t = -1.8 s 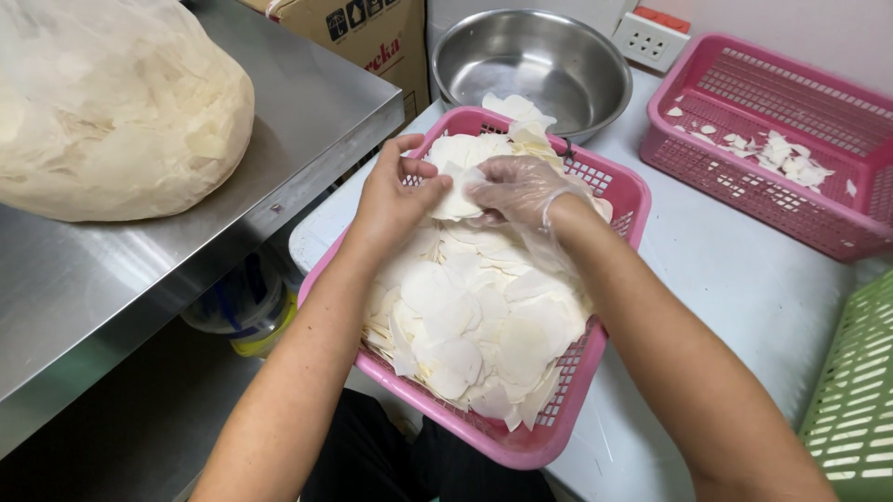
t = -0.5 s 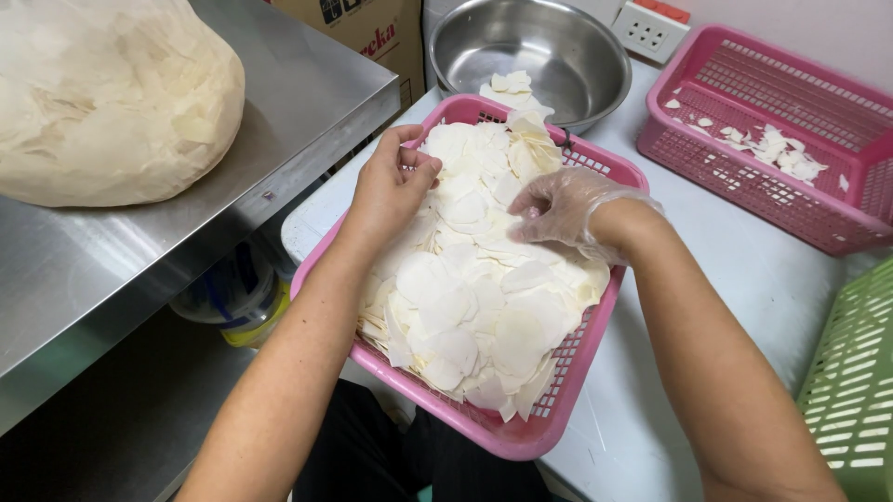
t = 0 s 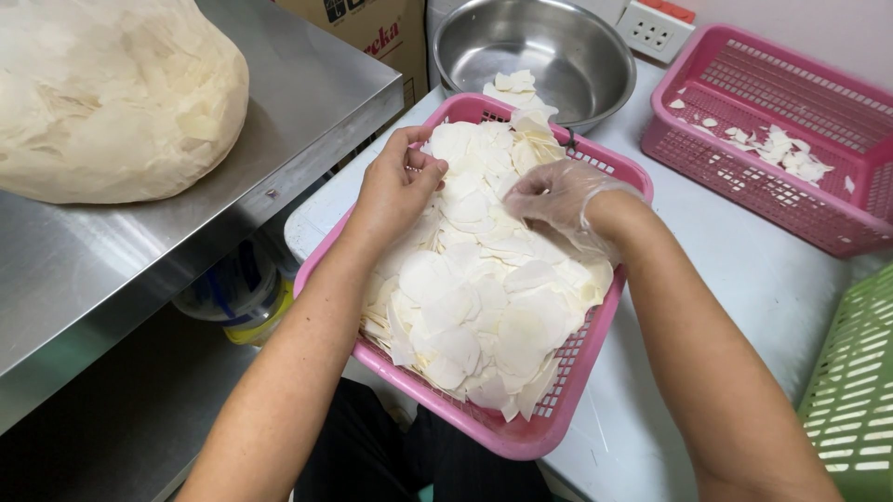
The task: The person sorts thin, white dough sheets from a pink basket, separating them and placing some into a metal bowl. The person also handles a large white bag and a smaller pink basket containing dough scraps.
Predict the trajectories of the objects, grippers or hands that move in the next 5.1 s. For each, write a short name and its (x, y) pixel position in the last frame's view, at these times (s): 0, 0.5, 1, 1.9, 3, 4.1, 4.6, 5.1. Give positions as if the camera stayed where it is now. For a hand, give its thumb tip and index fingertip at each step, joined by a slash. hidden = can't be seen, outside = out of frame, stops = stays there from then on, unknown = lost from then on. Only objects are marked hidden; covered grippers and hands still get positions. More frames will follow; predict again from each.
small stack of dough sheets: hidden hidden hidden (419, 164) (407, 149) (426, 161) (424, 173) (455, 187)
left hand: (440, 166)/(431, 134) (439, 164)/(435, 136) (445, 191)/(450, 164) (419, 173)/(422, 155) (418, 162)/(413, 127) (437, 171)/(438, 159) (428, 169)/(424, 148) (444, 185)/(442, 169)
right hand: (509, 218)/(506, 208) (669, 108)/(678, 89) (535, 204)/(527, 181) (464, 227)/(457, 192) (470, 208)/(462, 175) (461, 227)/(460, 207) (464, 204)/(467, 191) (472, 178)/(461, 152)

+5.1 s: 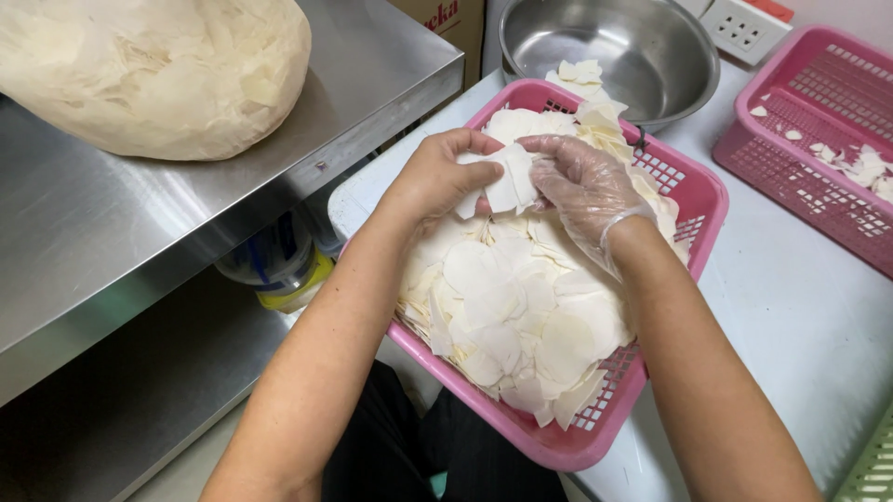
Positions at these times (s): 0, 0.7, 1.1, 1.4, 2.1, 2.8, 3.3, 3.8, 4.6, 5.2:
pink basket full of dough sheets: (537, 271) (537, 271) (537, 271) (537, 271) (537, 271) (527, 245) (549, 203) (549, 207) (512, 234) (512, 234)
pink basket with dough scraps: (826, 146) (826, 146) (826, 146) (826, 146) (826, 146) (826, 146) (857, 105) (863, 129) (499, 62) (469, 67)
small stack of dough sheets: (500, 179) (498, 184) (512, 184) (611, 116) (856, 146) stops
left hand: (505, 177)/(503, 160) (495, 181)/(501, 145) (510, 165)/(520, 153) (498, 137)/(500, 126) (495, 135)/(486, 104) (402, 200)/(414, 165) (394, 217)/(401, 169) (403, 230)/(413, 186) (252, 141)/(239, 79) (248, 51)/(276, 41)
right hand: (532, 173)/(523, 144) (511, 194)/(515, 164) (510, 201)/(520, 154) (609, 130)/(626, 100) (556, 139)/(573, 112) (556, 124)/(561, 102) (753, 39)/(825, 28) (767, 90)/(800, 102) (328, 91)/(352, 85) (416, 81)/(437, 56)

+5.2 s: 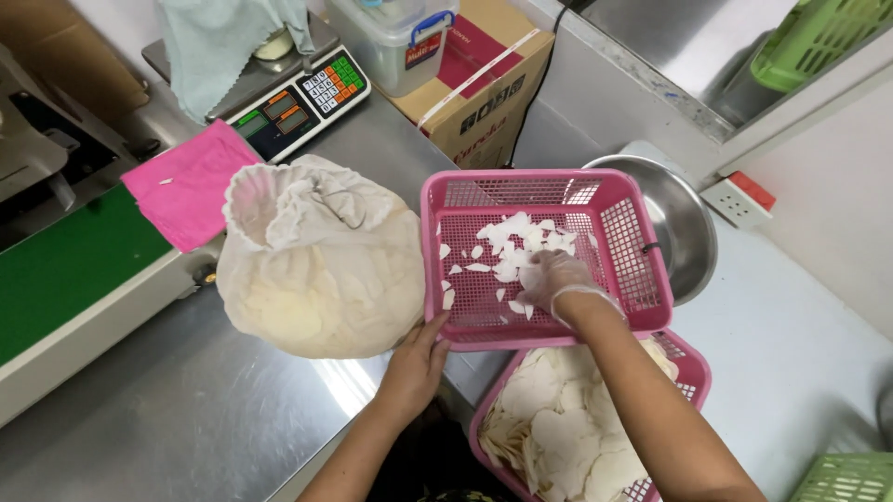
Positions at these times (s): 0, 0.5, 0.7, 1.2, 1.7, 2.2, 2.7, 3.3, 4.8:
small stack of dough sheets: (527, 248) (540, 255) (529, 249) (520, 242) (513, 237) (520, 235) (505, 228) (598, 219) hidden
left hand: (448, 336)/(450, 306) (446, 340)/(445, 308) (446, 341)/(446, 307) (443, 346)/(445, 311) (442, 347)/(446, 313) (442, 350)/(446, 313) stops
right hand: (523, 304)/(531, 272) (554, 259)/(538, 244) (529, 251)/(526, 241) (520, 258)/(508, 248) (511, 259)/(508, 257) (511, 233)/(527, 226) (497, 223)/(512, 220) (588, 214)/(609, 198) (501, 237)/(496, 231)

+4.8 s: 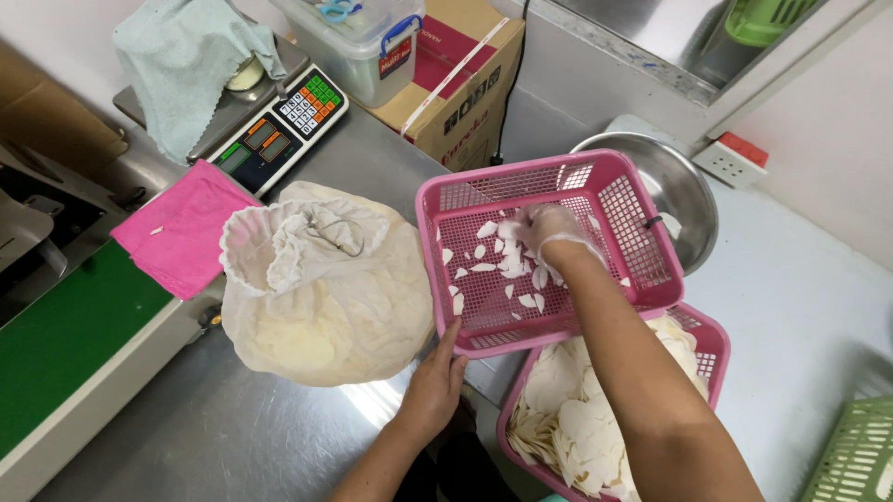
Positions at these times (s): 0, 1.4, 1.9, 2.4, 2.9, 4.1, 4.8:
pink basket full of dough sheets: (611, 404) (611, 404) (611, 404) (611, 404) (611, 404) (611, 404) (612, 380)
pink basket with dough scraps: (547, 254) (567, 251) (565, 245) (516, 243) (406, 243) (578, 223) (799, 266)
large white mesh bag: (326, 287) (326, 287) (343, 288) (201, 435) outside outside outside
left hand: (465, 357)/(458, 315) (473, 362)/(442, 306) (243, 298)/(243, 285) outside outside (539, 356)/(524, 306) (527, 396)/(519, 363)
right hand: (511, 232)/(505, 226) (537, 334)/(610, 320) (558, 337)/(611, 298) (527, 325)/(569, 273) (421, 308)/(465, 264) (657, 332)/(654, 312) (742, 371)/(748, 358)

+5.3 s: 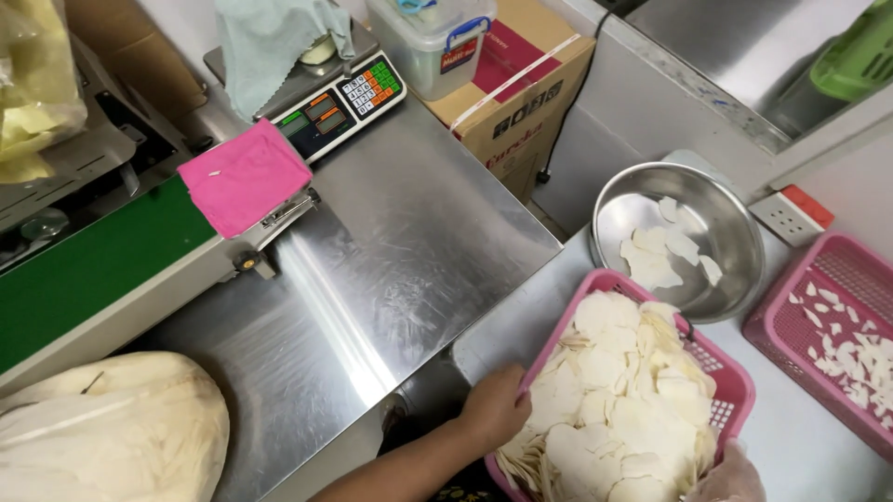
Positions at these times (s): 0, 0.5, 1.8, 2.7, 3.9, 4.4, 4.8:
pink basket full of dough sheets: (621, 404) (431, 341) (365, 313) stops
small bunch of dough sheets: hidden hidden hidden (337, 328) (376, 319) (456, 279) (573, 354)
left hand: (525, 392)/(517, 394) (337, 317)/(338, 306) (342, 309)/(344, 295) (330, 329)/(332, 321) (336, 326)/(351, 309) (345, 332)/(349, 295) (326, 338)/(320, 309)
right hand: (716, 455)/(712, 462) (527, 331)/(537, 330) (393, 334)/(404, 297) (366, 323)/(376, 313) (383, 295)/(367, 298) (460, 261)/(453, 256) (630, 280)/(641, 280)

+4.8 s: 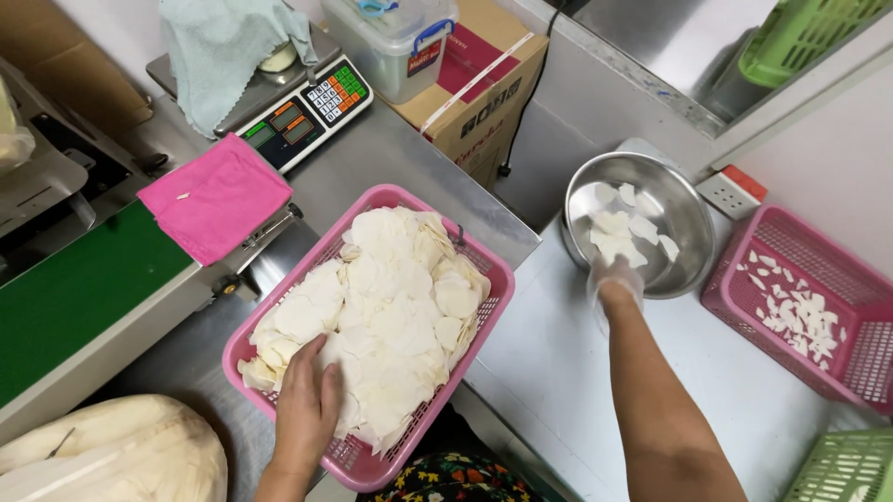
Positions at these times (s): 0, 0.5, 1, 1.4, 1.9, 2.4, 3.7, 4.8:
metal bowl: (639, 224) (616, 293) (589, 361) (580, 367) stops
thin white dough sheet: hidden hidden hidden hidden hidden (349, 362) (342, 365) (309, 366)
left hand: (335, 366)/(323, 336) (328, 369)/(319, 345) (355, 391)/(344, 340) (330, 423)/(324, 356) (301, 404)/(297, 353) (329, 372)/(336, 363) (319, 381)/(317, 371) (290, 364)/(304, 355)
right hand: (614, 269)/(622, 268) (548, 336)/(562, 352) (498, 346)/(505, 331) (399, 375)/(425, 342) (344, 412)/(351, 378) (369, 368)/(369, 346) (380, 362)/(381, 348) (354, 375)/(367, 338)

